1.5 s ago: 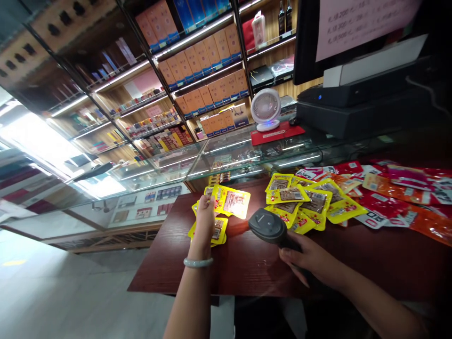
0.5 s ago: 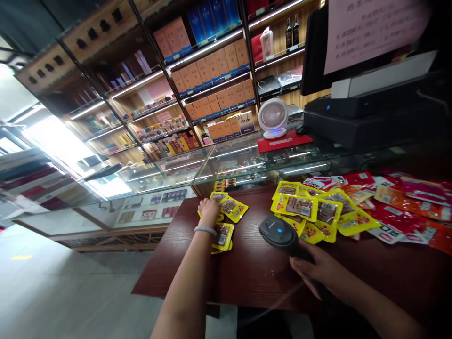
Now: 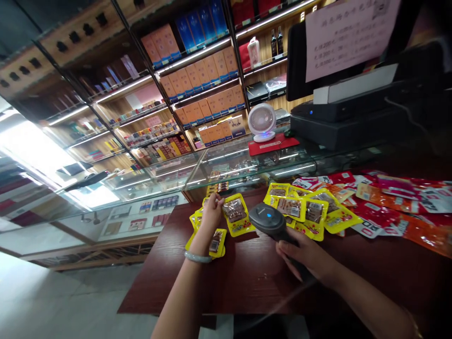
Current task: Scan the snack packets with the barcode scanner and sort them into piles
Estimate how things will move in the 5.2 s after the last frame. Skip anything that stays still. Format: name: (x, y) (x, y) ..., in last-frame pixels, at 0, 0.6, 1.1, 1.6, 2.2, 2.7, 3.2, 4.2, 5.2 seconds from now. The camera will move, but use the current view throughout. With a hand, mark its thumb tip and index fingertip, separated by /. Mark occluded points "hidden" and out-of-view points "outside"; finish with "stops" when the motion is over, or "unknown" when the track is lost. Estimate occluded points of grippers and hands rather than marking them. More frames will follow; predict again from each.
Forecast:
black barcode scanner: (273, 226) (276, 231) (263, 242) (257, 245) (266, 235) (265, 233) (273, 218) (257, 244) (266, 241)
yellow snack packet: (237, 214) (275, 187) stops
yellow snack packet: (215, 242) (215, 242) (210, 243) (222, 225) (252, 204) stops
yellow snack packet: hidden (203, 221) (203, 221) (203, 221) (203, 221) (207, 218) (221, 216) (262, 211) hidden
yellow snack packet: hidden hidden hidden hidden (191, 243) (191, 243) (191, 243) (215, 244) (278, 207)
yellow snack packet: (205, 205) (205, 205) (205, 205) (205, 205) (205, 205) (205, 205) (205, 205) (205, 205) (207, 215)
left hand: (223, 200)/(221, 203) (247, 200)/(244, 194) (210, 247)/(203, 234) (219, 229)/(211, 223) (242, 203)/(237, 196) (212, 204)/(204, 202) unknown
right hand: (278, 244)/(279, 247) (280, 250)/(281, 250) (268, 260)/(264, 256) (263, 263)/(257, 256) (270, 252)/(266, 246) (269, 250)/(266, 243) (276, 231)/(276, 234) (263, 261)/(258, 256) (271, 260)/(264, 248)

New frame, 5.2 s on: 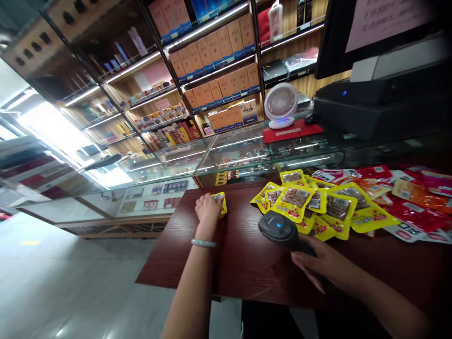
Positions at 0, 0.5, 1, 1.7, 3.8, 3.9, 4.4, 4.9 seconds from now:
black barcode scanner: (283, 234) (283, 228) (284, 222) (282, 228) (309, 242) (312, 242) (315, 235) (312, 240)
yellow snack packet: (219, 202) (234, 207) (265, 192) (278, 202) (278, 202) (279, 202) (264, 221) hidden
yellow snack packet: hidden (212, 207) (212, 207) (234, 213) (229, 226) stops
left hand: (225, 196)/(214, 197) (233, 208)/(225, 204) (259, 197)/(254, 192) (221, 209)/(213, 205) (264, 213)/(255, 215) (276, 215)/(264, 216) (261, 229)/(254, 228) unknown
right hand: (290, 254)/(280, 240) (291, 246)/(281, 239) (290, 240)/(289, 243) (288, 246)/(282, 242) (320, 268)/(304, 250) (325, 267)/(306, 247) (325, 258)/(320, 262) (320, 265)/(315, 264)

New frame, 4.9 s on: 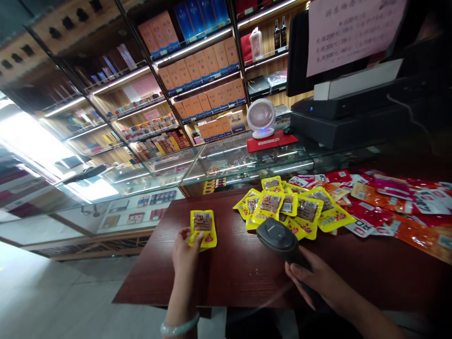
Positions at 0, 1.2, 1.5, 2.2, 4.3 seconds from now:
yellow snack packet: hidden (256, 208) (256, 208) (247, 217) hidden
yellow snack packet: (268, 205) (244, 225) (211, 225) (212, 221) hidden
right hand: (286, 264)/(285, 265) (286, 258)/(287, 262) (281, 265)/(284, 270) (287, 257)/(284, 255) (281, 260)/(283, 261)

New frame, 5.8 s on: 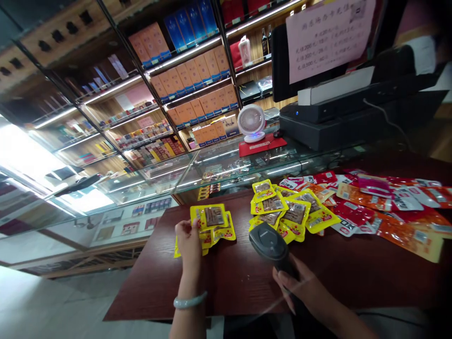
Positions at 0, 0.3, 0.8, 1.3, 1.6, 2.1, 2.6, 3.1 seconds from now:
black barcode scanner: (273, 249) (274, 247) (280, 238) (284, 237) (283, 241) (277, 247) (279, 246) (285, 238)
yellow snack packet: (262, 188) (262, 188) (262, 188) (255, 186) (247, 217) (228, 223) (209, 228) (209, 228)
left hand: (196, 219)/(191, 224) (239, 211)/(237, 213) (268, 195)/(256, 195) (256, 199)/(251, 191) (248, 230)/(245, 221) unknown
right hand: (276, 272)/(276, 272) (276, 269)/(276, 271) (284, 258)/(283, 266) (285, 256)/(286, 268) (286, 260)/(285, 271) (280, 268)/(280, 274) (280, 267)/(281, 271) (285, 256)/(285, 266)

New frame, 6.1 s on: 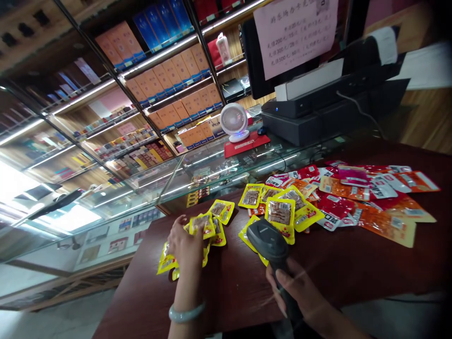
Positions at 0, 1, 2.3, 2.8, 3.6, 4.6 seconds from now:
black barcode scanner: (271, 248) (267, 249) (291, 271) (288, 267) (320, 254) (319, 255)
yellow snack packet: (202, 226) (199, 239) (199, 239) hidden hidden hidden
yellow snack packet: (251, 196) (241, 206) (215, 223) hidden hidden hidden
yellow snack packet: (249, 232) (249, 232) (253, 240) (227, 232) stops
yellow snack packet: (280, 216) (280, 216) (280, 216) (280, 216) hidden (208, 228)
left hand: (204, 221)/(192, 216) (234, 209)/(232, 207) (244, 237)/(238, 227) (213, 231)/(206, 224) unknown
right hand: (273, 268)/(275, 281) (272, 269)/(272, 275) (298, 300)/(297, 306) (298, 298)/(296, 301) (330, 280)/(331, 297) (330, 283)/(324, 291)

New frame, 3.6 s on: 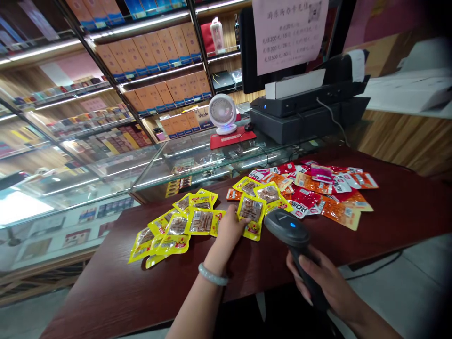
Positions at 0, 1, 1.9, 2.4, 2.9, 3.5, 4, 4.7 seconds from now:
black barcode scanner: (290, 235) (289, 237) (306, 228) (265, 235) (283, 233) (282, 232) (256, 238) (244, 231)
yellow snack packet: (272, 198) (272, 198) (261, 208) (213, 211) (188, 214) (188, 214) hidden hidden
yellow snack packet: (248, 186) (248, 186) (248, 186) (248, 186) (248, 186) (238, 188) (198, 201) (168, 210)
right hand: (296, 256)/(296, 270) (296, 258)/(290, 267) (313, 250)/(306, 260) (271, 255)/(268, 264) (293, 252)/(285, 251) (291, 253)/(283, 250) (262, 261)/(260, 263) (247, 249)/(248, 252)

